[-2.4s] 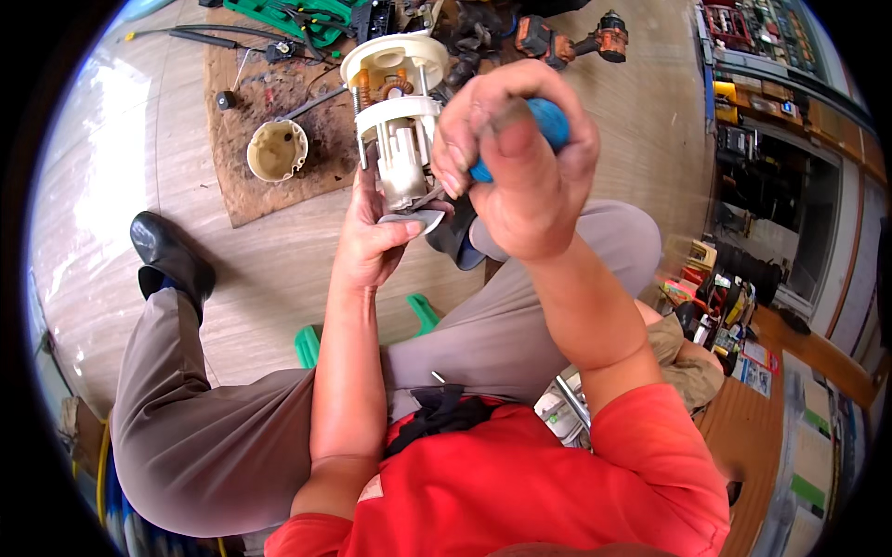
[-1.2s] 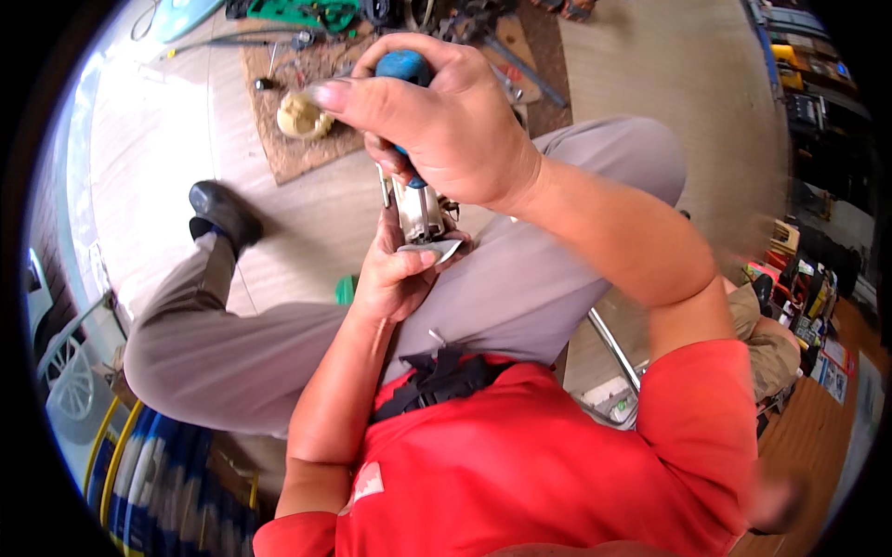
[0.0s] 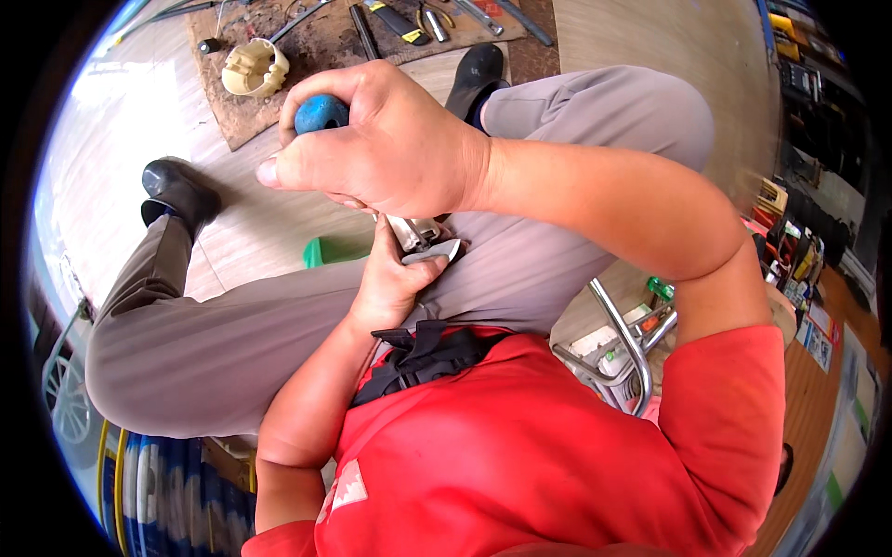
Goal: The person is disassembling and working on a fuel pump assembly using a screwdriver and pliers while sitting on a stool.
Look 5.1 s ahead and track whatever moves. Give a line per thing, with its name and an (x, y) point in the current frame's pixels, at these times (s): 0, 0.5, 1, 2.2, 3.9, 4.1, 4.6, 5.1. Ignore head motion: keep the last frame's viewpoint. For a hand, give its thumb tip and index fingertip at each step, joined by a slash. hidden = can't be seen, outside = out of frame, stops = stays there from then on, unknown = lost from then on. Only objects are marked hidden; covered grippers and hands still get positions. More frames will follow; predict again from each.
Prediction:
white fuel pump assembly: (411, 228) (410, 208) (385, 171) (389, 211) (356, 164) (354, 165) (347, 183) (388, 213)
blue-handled screwdriver: (332, 128) (373, 165) (387, 118) (359, 125) (377, 131) (374, 136) (367, 115) (352, 163)
left hand: (443, 259)/(419, 204) (443, 259)/(417, 200) (433, 260)/(404, 188) (432, 250)/(414, 196) (423, 248)/(396, 189) (420, 246)/(394, 187) (416, 242)/(392, 190) (433, 255)/(410, 209)
right hand: (270, 184)/(299, 167) (275, 157)/(309, 157) (284, 69)/(319, 99) (277, 179)/(312, 161) (276, 61)/(334, 99) (278, 66)/(331, 104) (279, 145)/(311, 147) (267, 155)/(301, 159)

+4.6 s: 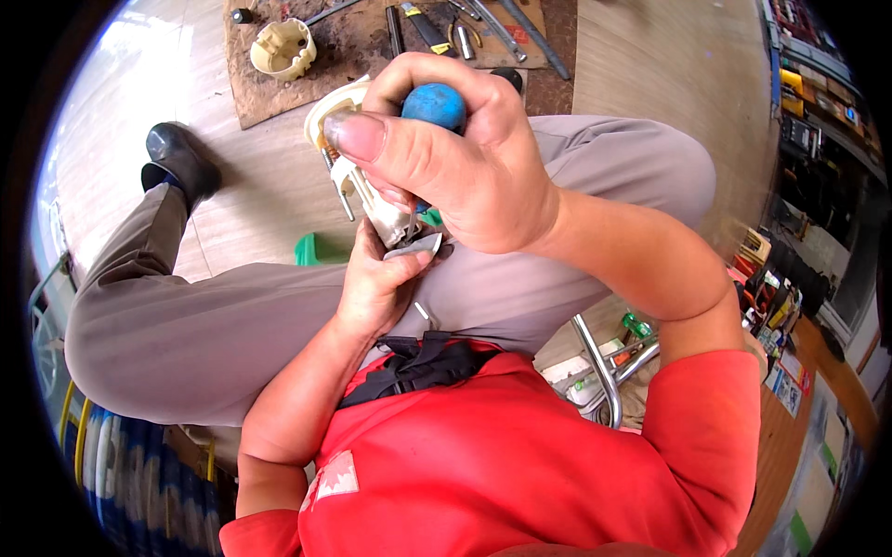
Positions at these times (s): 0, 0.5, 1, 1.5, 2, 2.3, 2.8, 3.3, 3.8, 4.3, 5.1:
white fuel pump assembly: (365, 181) (399, 218) (400, 212) (379, 174) (374, 167) (367, 167) (397, 221) (380, 171) (371, 160) (367, 160) (349, 173)
blue-handled screwdriver: (432, 123) (405, 163) (410, 161) (441, 155) (444, 145) (426, 154) (409, 167) (436, 160) (458, 136) (441, 131) outside
left hand: (426, 250)/(406, 196) (439, 266)/(419, 217) (437, 272)/(419, 221) (436, 269)/(410, 207) (430, 259)/(407, 199) (428, 257)/(405, 199) (439, 270)/(420, 221) (435, 270)/(409, 208) (428, 264)/(407, 201) (424, 258)/(405, 198) (396, 230)/(389, 198)
right hand: (343, 130)/(365, 139) (317, 137)/(346, 149) (320, 129)/(347, 147) (362, 78)/(390, 116) (369, 49)/(400, 101) (360, 80)/(383, 116) (325, 140)/(357, 159) (362, 94)/(380, 124) (395, 55)/(399, 86) (393, 50)/(398, 82) outside

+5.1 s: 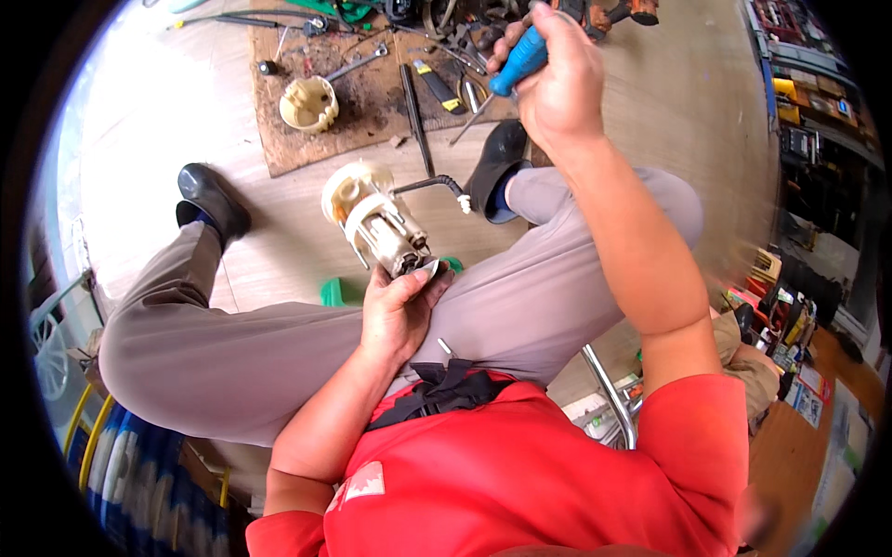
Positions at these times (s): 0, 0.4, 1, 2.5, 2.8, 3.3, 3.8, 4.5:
white fuel pump assembly: (379, 223) (368, 216) (371, 218) (369, 182) (365, 184) (354, 222) (362, 247) (347, 247)
blue-handled screwdriver: (507, 77) (482, 76) (479, 75) (420, 102) stops
pliers with yellow-black handles: (468, 84) (468, 84) (468, 84) (466, 76) (468, 74) (278, 130) (483, 340) (373, 335)
left hand: (422, 273)/(415, 245) (415, 265)/(410, 242) (413, 266)/(409, 244) (412, 269)/(404, 233) (400, 266)/(404, 233) (405, 314)/(395, 267) (399, 346)/(390, 289) (402, 335)/(379, 279)
right hand: (547, 7)/(525, 23) (479, 46)/(492, 60) (502, 78)/(499, 80) (461, 96)/(480, 85) (465, 97)/(479, 85) (466, 40)/(463, 36) (512, 371)/(478, 326) (440, 320)/(433, 307)

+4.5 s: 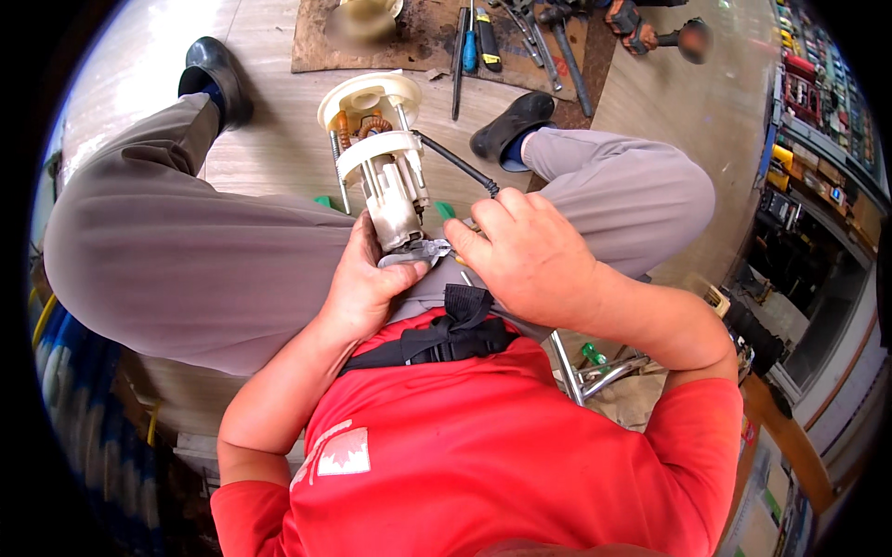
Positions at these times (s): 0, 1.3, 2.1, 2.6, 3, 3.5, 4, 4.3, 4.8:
white fuel pump assembly: (381, 157) (391, 169) (378, 169) (380, 165) (380, 163) (376, 167) stops
pliers with yellow-black handles: (449, 246) (429, 258) (429, 247) (435, 240) (432, 244) (426, 249) stops
left hand: (421, 266)/(400, 202) (423, 272)/(397, 207) (415, 265)/(395, 209) (415, 266)/(394, 208) (417, 269)/(393, 206) (414, 270)/(386, 208) stops
right hand: (480, 256)/(474, 241) (469, 265)/(458, 238) (467, 251)/(459, 232) (470, 247)/(455, 220) (467, 251)/(447, 219) (461, 256)/(446, 229) (452, 255)/(444, 235) (453, 255)/(445, 235) (454, 258)/(450, 240)

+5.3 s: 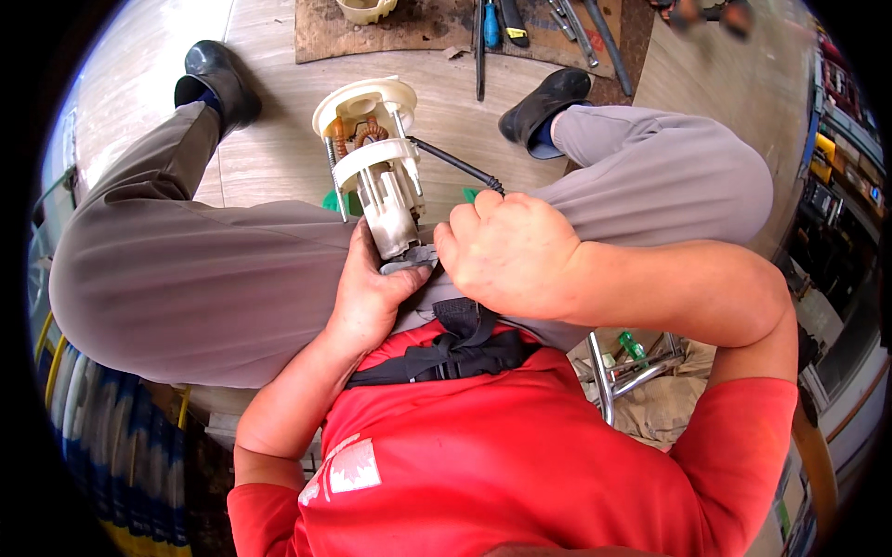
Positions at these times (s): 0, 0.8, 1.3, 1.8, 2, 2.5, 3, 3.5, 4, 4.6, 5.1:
white fuel pump assembly: (376, 164) (375, 169) (367, 155) (372, 156) (373, 157) (375, 162) (374, 166) (370, 174) (385, 160) (409, 166) (387, 165)
pliers with yellow-black handles: (429, 253) (511, 195) (459, 237) (435, 248) (434, 247) (432, 249) (422, 252) (414, 255) (435, 252) (477, 234) (462, 243)
left hand: (425, 269)/(398, 211) (420, 276)/(389, 210) (415, 272)/(390, 199) (423, 274)/(383, 195) (425, 271)/(376, 196) (429, 269)/(381, 193) (432, 263)/(371, 201) (428, 264)/(376, 204) (430, 271)/(365, 189) (433, 277)/(426, 224) (416, 273)/(390, 209)
right hand: (473, 259)/(473, 242) (560, 198)/(544, 177) (507, 241)/(493, 219) (476, 250)/(472, 231) (471, 249)/(472, 234) (466, 254)/(468, 235) (462, 256)/(461, 239) (455, 258)/(453, 237) (481, 256)/(479, 239) (523, 240)/(518, 226) (510, 245)/(502, 226)

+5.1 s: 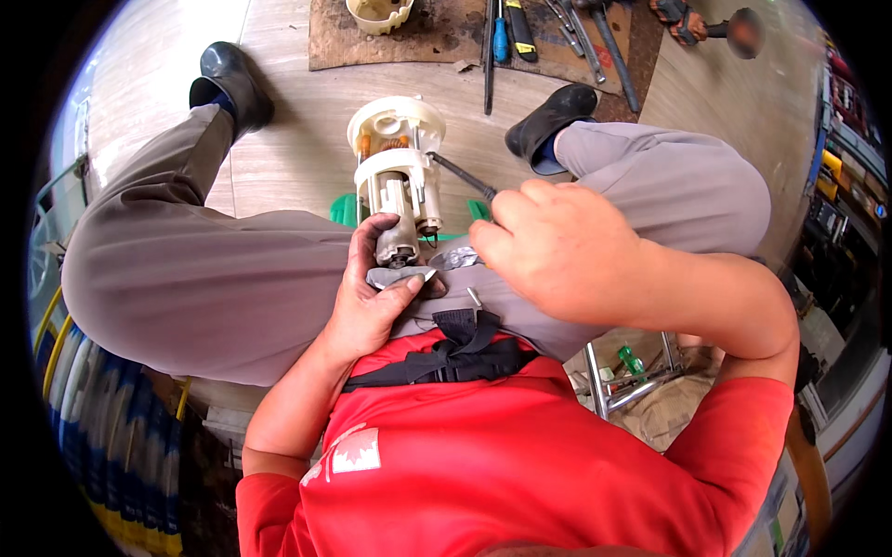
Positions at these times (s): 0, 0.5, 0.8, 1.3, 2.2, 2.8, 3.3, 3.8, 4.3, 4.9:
white fuel pump assembly: (396, 177) (388, 178) (386, 176) (386, 182) (391, 170) (389, 176) (375, 172) (380, 171) (386, 174) (411, 169)
pliers with yellow-black handles: (464, 256) (432, 258) (431, 256) (426, 264) (423, 252) (426, 261) (432, 235) (424, 251) (422, 252) (403, 260)
left hand: (419, 281)/(397, 219) (425, 281)/(403, 214) (427, 280)/(406, 214) (430, 278)/(415, 223) (419, 281)/(392, 219) (424, 283)/(404, 224) (423, 276)/(395, 219) (422, 280)/(394, 221) (422, 286)/(397, 216) (419, 294)/(408, 220)
right hand: (510, 260)/(503, 242) (472, 262)/(461, 238) (470, 262)/(457, 233) (464, 262)/(463, 242) (466, 255)/(454, 227) (464, 262)/(458, 239) (476, 243)/(466, 224) (458, 249)/(462, 233) (456, 252)/(460, 234) (451, 258)/(446, 235)

